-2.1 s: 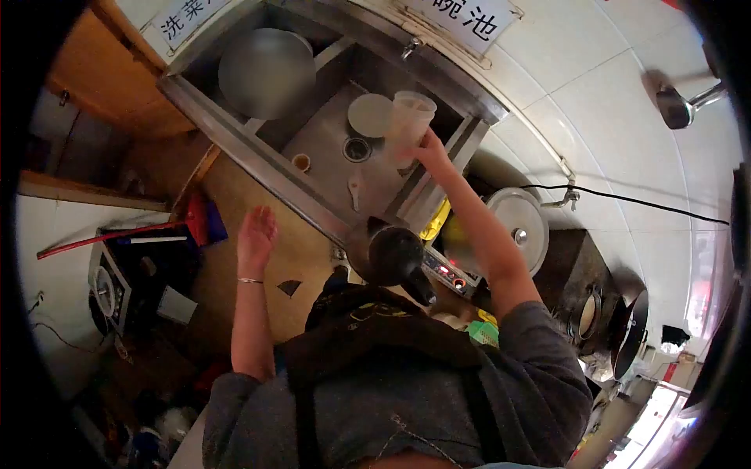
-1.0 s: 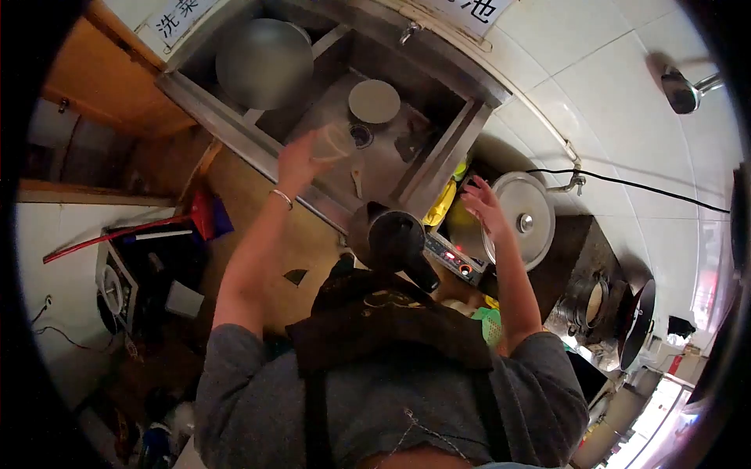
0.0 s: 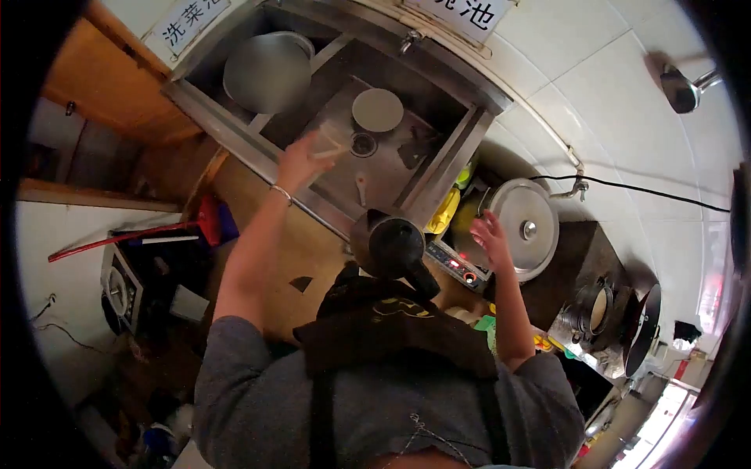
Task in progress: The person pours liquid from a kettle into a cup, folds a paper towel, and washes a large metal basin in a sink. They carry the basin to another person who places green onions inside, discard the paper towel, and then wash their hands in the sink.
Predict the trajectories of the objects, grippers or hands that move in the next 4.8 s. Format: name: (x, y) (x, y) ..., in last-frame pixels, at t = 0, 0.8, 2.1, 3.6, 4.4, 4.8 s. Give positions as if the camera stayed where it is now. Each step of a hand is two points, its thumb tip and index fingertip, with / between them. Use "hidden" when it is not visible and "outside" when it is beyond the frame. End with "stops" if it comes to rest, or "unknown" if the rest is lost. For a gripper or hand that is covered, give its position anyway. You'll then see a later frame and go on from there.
translucent plastic cup: (327, 143) (324, 147) (308, 157) (430, 252) (466, 405) (475, 438)
steel kettle with black lid and handle: (390, 245) (390, 245) (390, 245) (458, 310) (459, 448) outside
left hand: (330, 167)/(315, 137) (325, 155)/(314, 140) (290, 155)/(307, 153) (413, 264)/(431, 231) (452, 406)/(478, 397) (466, 437)/(488, 434)
right hand: (481, 225)/(485, 212) (478, 232)/(482, 218) (441, 284)/(434, 268) (472, 356)/(481, 345) outside outside

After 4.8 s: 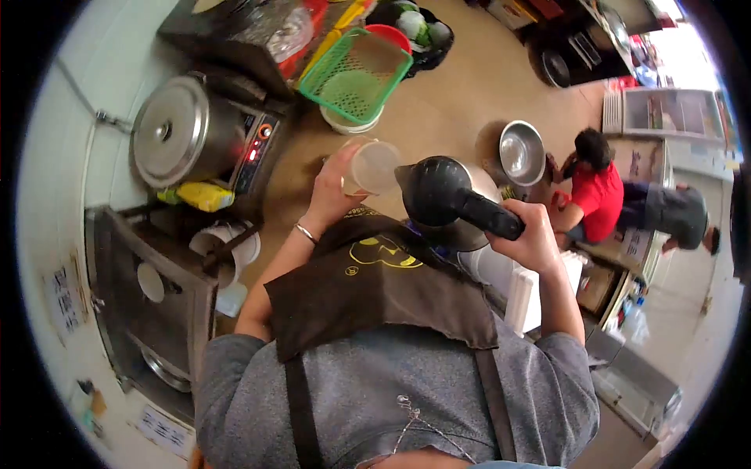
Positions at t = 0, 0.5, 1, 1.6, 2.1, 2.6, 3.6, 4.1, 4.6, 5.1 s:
translucent plastic cup: (372, 169) (455, 88) (523, 55) (582, 19) (605, 15) (630, 37) (660, 77) (658, 62) (650, 42) (637, 14)
steel kettle with black lid and handle: (449, 202) (514, 126) (563, 91) (604, 59) (629, 58) (649, 77) (667, 104) (664, 85) (656, 59) (647, 31)
left hand: (371, 186)/(361, 147) (452, 93)/(460, 58) (528, 57)/(534, 35) (594, 26)/(591, 13) (613, 20)/(611, 13) (637, 43)/(635, 37) (664, 81)/(663, 76) (663, 66)/(661, 60) (655, 46)/(652, 40) (642, 17)/(639, 12)
right hand: (495, 234)/(501, 219) (554, 155)/(556, 143) (596, 111)/(597, 107) (628, 73)/(628, 74) (645, 66)/(645, 68) (661, 82)/(660, 84) (675, 108)/(675, 109) (673, 89)/(673, 90) (665, 62)/(665, 63) (655, 32)/(655, 33)

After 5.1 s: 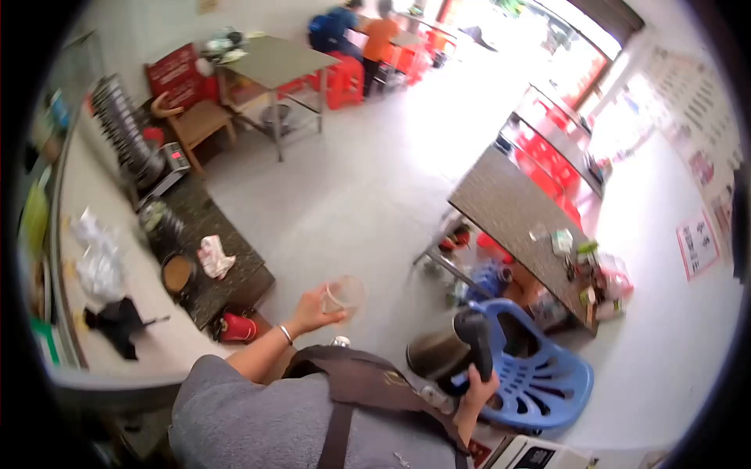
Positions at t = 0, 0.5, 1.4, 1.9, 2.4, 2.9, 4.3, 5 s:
translucent plastic cup: (341, 297) (440, 194) (506, 167) (505, 174) (505, 174) (505, 174) hidden hidden
steel kettle with black lid and handle: (449, 348) (501, 229) (520, 195) (520, 195) (520, 195) (520, 195) hidden hidden
white paper towel: hidden (563, 238) (563, 238) (565, 239) (593, 215) (572, 239) outside hidden
left hand: (344, 315)/(338, 288) (452, 201)/(448, 182) (510, 169)/(514, 160) (506, 177)/(503, 159) (483, 197)/(476, 200) (585, 103)/(589, 111) outside unknown
right hand: (472, 366)/(475, 366) (527, 223)/(529, 226) (538, 189)/(540, 195) (571, 228)/(569, 234) (605, 209)/(604, 212) (582, 230)/(582, 233) outside unknown

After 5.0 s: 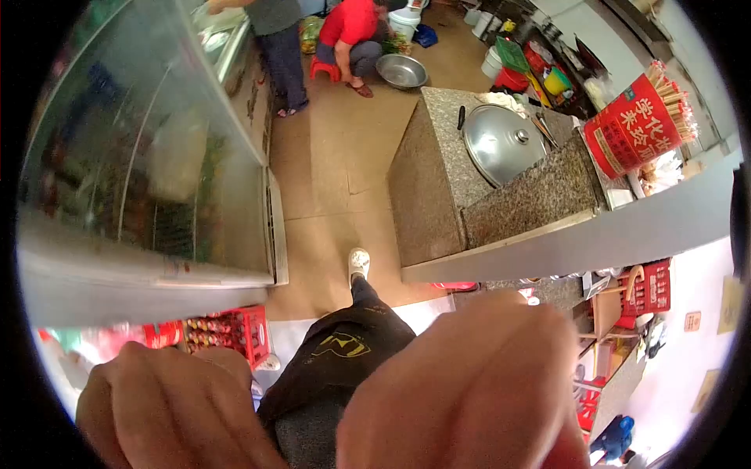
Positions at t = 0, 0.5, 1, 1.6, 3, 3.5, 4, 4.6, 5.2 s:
white paper towel: hidden hidden hidden hidden hidden outside (434, 44) (476, 3) hidden
large metal basin: (401, 72) (401, 72) (401, 72) (401, 72) (401, 72) (401, 72) (403, 72) (446, 43) (479, 18)
right hand: (538, 407)/(445, 443) (537, 12)/(521, 17) outside outside outside outside (436, 40)/(436, 41) outside/(480, 0) outside

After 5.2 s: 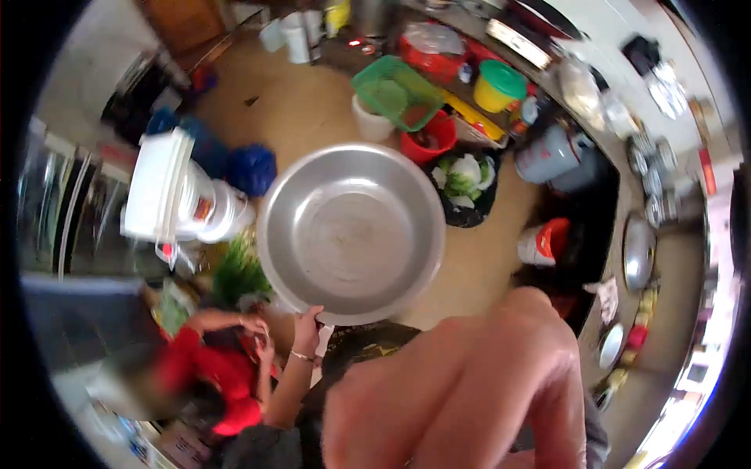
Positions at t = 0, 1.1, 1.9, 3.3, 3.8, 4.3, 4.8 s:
white paper towel: hidden hidden outside (590, 192) (540, 165) hidden hidden
large metal basin: (351, 233) (282, 80) (344, 42) (368, 41) (327, 43) (261, 21) outside
left hand: (318, 308)/(315, 307) (271, 117)/(269, 120) (338, 58)/(336, 63) (382, 69)/(380, 66) (330, 65)/(330, 64) (243, 34)/(241, 36) outside
right hand: (599, 419)/(516, 459) outside outside (596, 194)/(600, 200) (451, 125)/(454, 129) (386, 68)/(386, 70) outside

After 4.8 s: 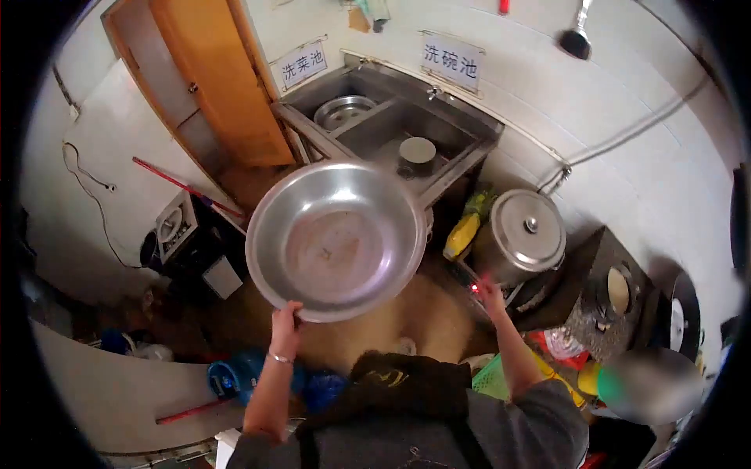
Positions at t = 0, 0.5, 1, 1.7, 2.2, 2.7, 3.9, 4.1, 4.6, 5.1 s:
large metal basin: (336, 240) (355, 126) (395, 117) (403, 112) (393, 116) (405, 121) (398, 114) (399, 118) (398, 115) (388, 133)
left hand: (292, 309)/(292, 310) (319, 146)/(317, 149) (357, 130)/(355, 134) (365, 125)/(364, 130) (357, 111)/(355, 115) (370, 124)/(366, 129) (365, 115)/(364, 119) (364, 119)/(364, 123) (364, 116)/(364, 120) (369, 101)/(364, 104)
right hand: (477, 290)/(475, 292) (431, 137)/(429, 141) (423, 81)/(431, 79) (450, 97)/(457, 102) (449, 124)/(452, 127) (396, 122)/(404, 118) (411, 129)/(408, 134) (415, 137)/(414, 141) (422, 89)/(424, 85) (414, 173)/(413, 184)

